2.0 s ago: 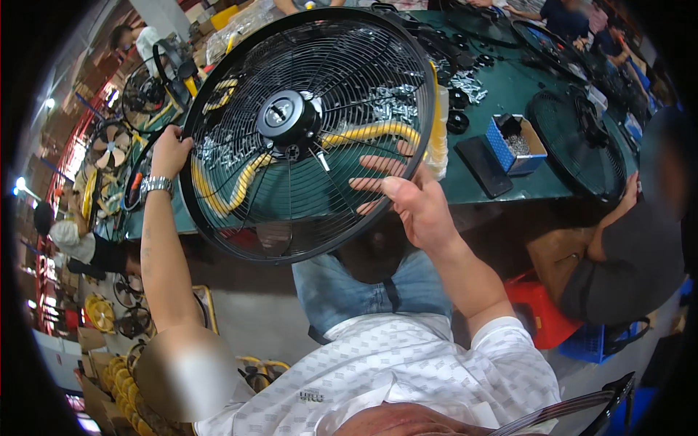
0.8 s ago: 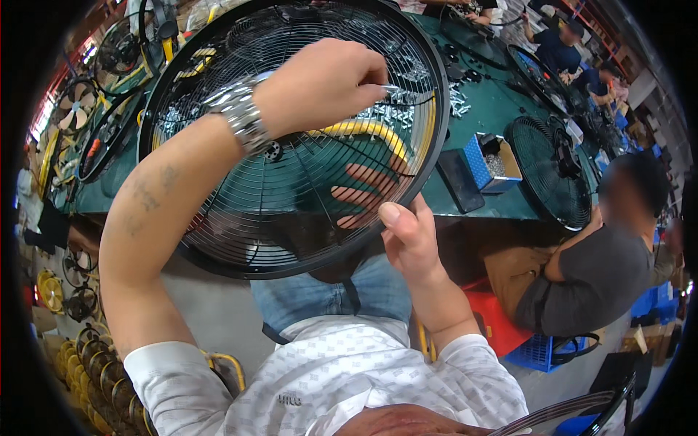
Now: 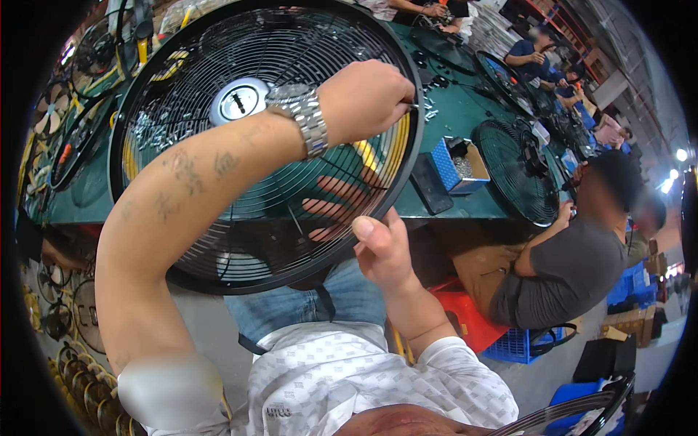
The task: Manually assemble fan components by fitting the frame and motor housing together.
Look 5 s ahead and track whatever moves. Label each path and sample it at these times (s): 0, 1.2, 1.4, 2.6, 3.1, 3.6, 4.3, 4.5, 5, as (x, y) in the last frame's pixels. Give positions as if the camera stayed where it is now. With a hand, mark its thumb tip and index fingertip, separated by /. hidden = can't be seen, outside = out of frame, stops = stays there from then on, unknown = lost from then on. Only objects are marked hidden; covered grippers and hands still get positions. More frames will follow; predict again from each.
round black wire fan guard: (265, 144) (274, 116) (272, 124) (296, 117) (298, 118) (293, 119) (274, 133) (271, 140) (272, 144)
silver bolt: (413, 106) hidden hidden hidden hidden hidden hidden (432, 127) (431, 125)
small black spacer: hidden hidden hidden (498, 144) (451, 131) (448, 123) (456, 132) stops
left hand: (406, 107)/(404, 98) (415, 101)/(418, 99) (408, 97)/(421, 101) (404, 103)/(416, 106) (400, 102)/(415, 107) (383, 94)/(405, 98) (406, 115)/(448, 102) (405, 115)/(454, 104) (406, 118)/(455, 104)
right hand: (354, 219)/(344, 173) (324, 228)/(348, 160) (374, 214)/(423, 166) (459, 131)/(476, 109) (427, 131)/(437, 113) (420, 130)/(431, 105) (439, 143)/(447, 118) (442, 141)/(445, 120) (445, 133)/(436, 127)

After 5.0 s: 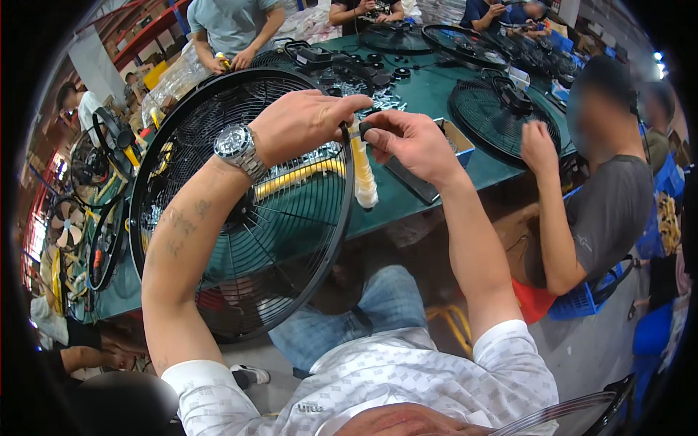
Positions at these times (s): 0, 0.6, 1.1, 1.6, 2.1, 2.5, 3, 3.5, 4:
round black wire fan guard: (242, 205) (239, 201) (237, 203) (236, 191) (237, 185) (239, 187) (240, 197) (240, 197) (231, 202)
yellow tubular fan stand: (257, 192) (257, 192) (255, 192) (253, 190) (253, 188) (253, 191) (236, 209) stops
small black spacer: (365, 130) (353, 134) (350, 141) (338, 118) (336, 108) (338, 107) (336, 105) hidden hidden
left hand: (333, 137)/(366, 102) (327, 137)/(363, 103) (323, 147)/(345, 130) (319, 126)/(332, 107) (319, 119)/(328, 102) (312, 113)/(345, 94) (268, 134)/(283, 97) (241, 177)/(228, 158) (311, 41)/(330, 54)
right hand: (367, 134)/(363, 130) (364, 128)/(366, 115) (338, 144)/(343, 136) (345, 144)/(343, 137) (345, 146)/(345, 139) (346, 179)/(356, 165) (373, 145)/(378, 130) (384, 95)/(383, 82) (342, 99)/(352, 54)

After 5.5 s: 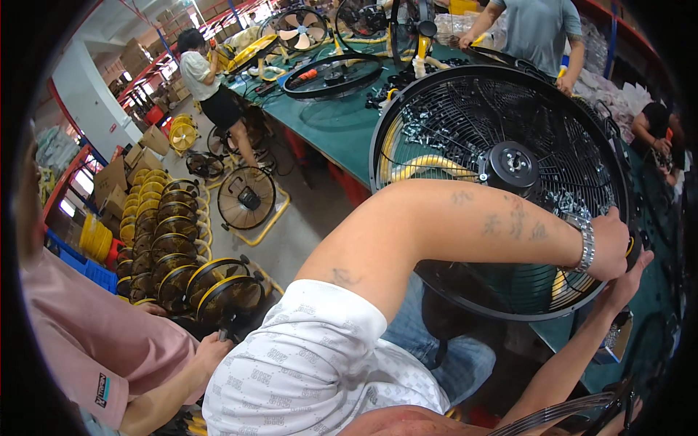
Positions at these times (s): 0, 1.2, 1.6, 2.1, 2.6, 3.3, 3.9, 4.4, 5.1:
round black wire fan guard: (502, 191) (508, 186) (517, 181) (519, 180) (501, 191) (506, 187) stops
left hand: (613, 267)/(607, 251) (611, 258)/(608, 242) (617, 267)/(617, 241) (619, 269)/(619, 241) (618, 260)/(613, 239) (612, 254)/(608, 231) (612, 254)/(607, 231) (613, 262)/(607, 244) (613, 265)/(612, 243)
right hand: (641, 256)/(630, 241) (641, 251)/(643, 224) (657, 241)/(649, 222) (656, 246)/(645, 234) (638, 264)/(643, 227) (640, 244)/(623, 247) (639, 223)/(623, 229) (644, 248)/(623, 237) (653, 246)/(638, 233)

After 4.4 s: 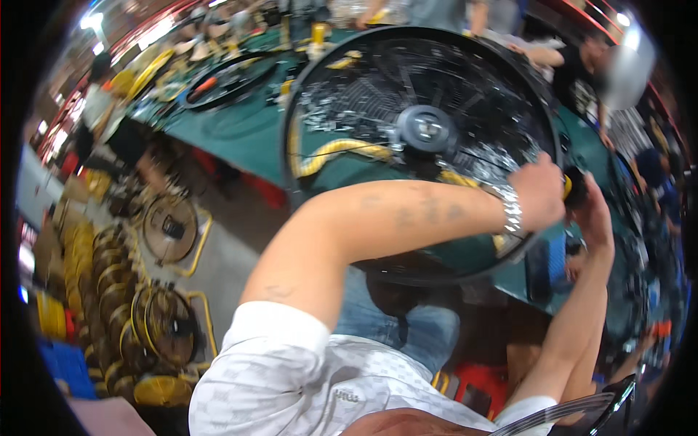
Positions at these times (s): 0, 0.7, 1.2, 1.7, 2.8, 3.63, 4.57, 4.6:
round black wire fan guard: (423, 153) (421, 152) (422, 150) (426, 147) (440, 153) (452, 155) stops
right hand: (586, 183)/(560, 177) (594, 179)/(575, 170) (584, 186)/(570, 174) (581, 175)/(572, 162) (577, 171)/(554, 197) (570, 205)/(575, 163) (577, 176)/(562, 187) (576, 172)/(559, 193)

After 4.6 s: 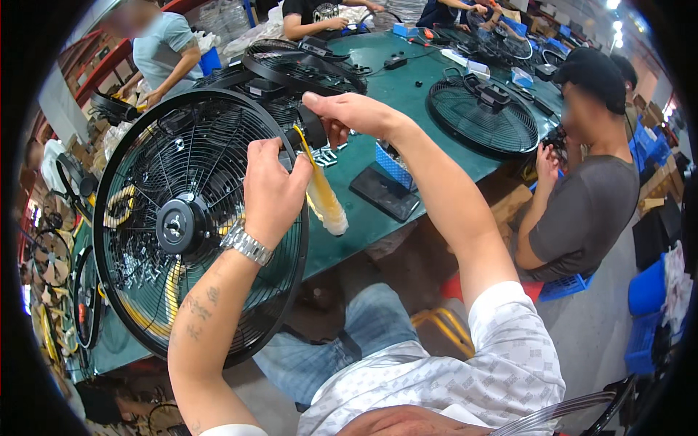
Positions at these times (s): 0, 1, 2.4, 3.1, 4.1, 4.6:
round black wire fan guard: (200, 229) (198, 229) (198, 228) (196, 242) (209, 238) (213, 235)
yellow tubular fan stand: (191, 253) (191, 253) (191, 253) (191, 253) (208, 249) (197, 253)
round black locking knob: (312, 125) (309, 124) (309, 126) (276, 142) stops
left hand: (303, 158)/(283, 142) (304, 158)/(284, 142) (305, 159)/(287, 142) (313, 163)/(281, 153) (131, 298)/(135, 292) (85, 257)/(104, 254)
right hand: (305, 107)/(318, 135) (306, 87)/(300, 105) (333, 88)/(327, 100) (208, 87)/(214, 64) (132, 267)/(121, 258) (126, 271)/(119, 258)

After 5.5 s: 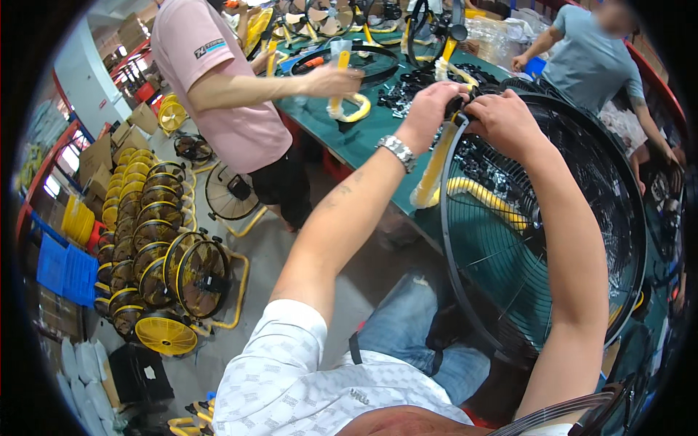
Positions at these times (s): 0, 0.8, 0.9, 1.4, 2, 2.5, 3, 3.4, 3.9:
left hand: (451, 85)/(465, 89) (433, 101)/(447, 93) (435, 89)/(448, 91) (450, 94)/(465, 92) (442, 85)/(458, 85) (457, 96)/(457, 103) (455, 86)/(458, 97) (446, 81)/(459, 87) (450, 84)/(458, 89)

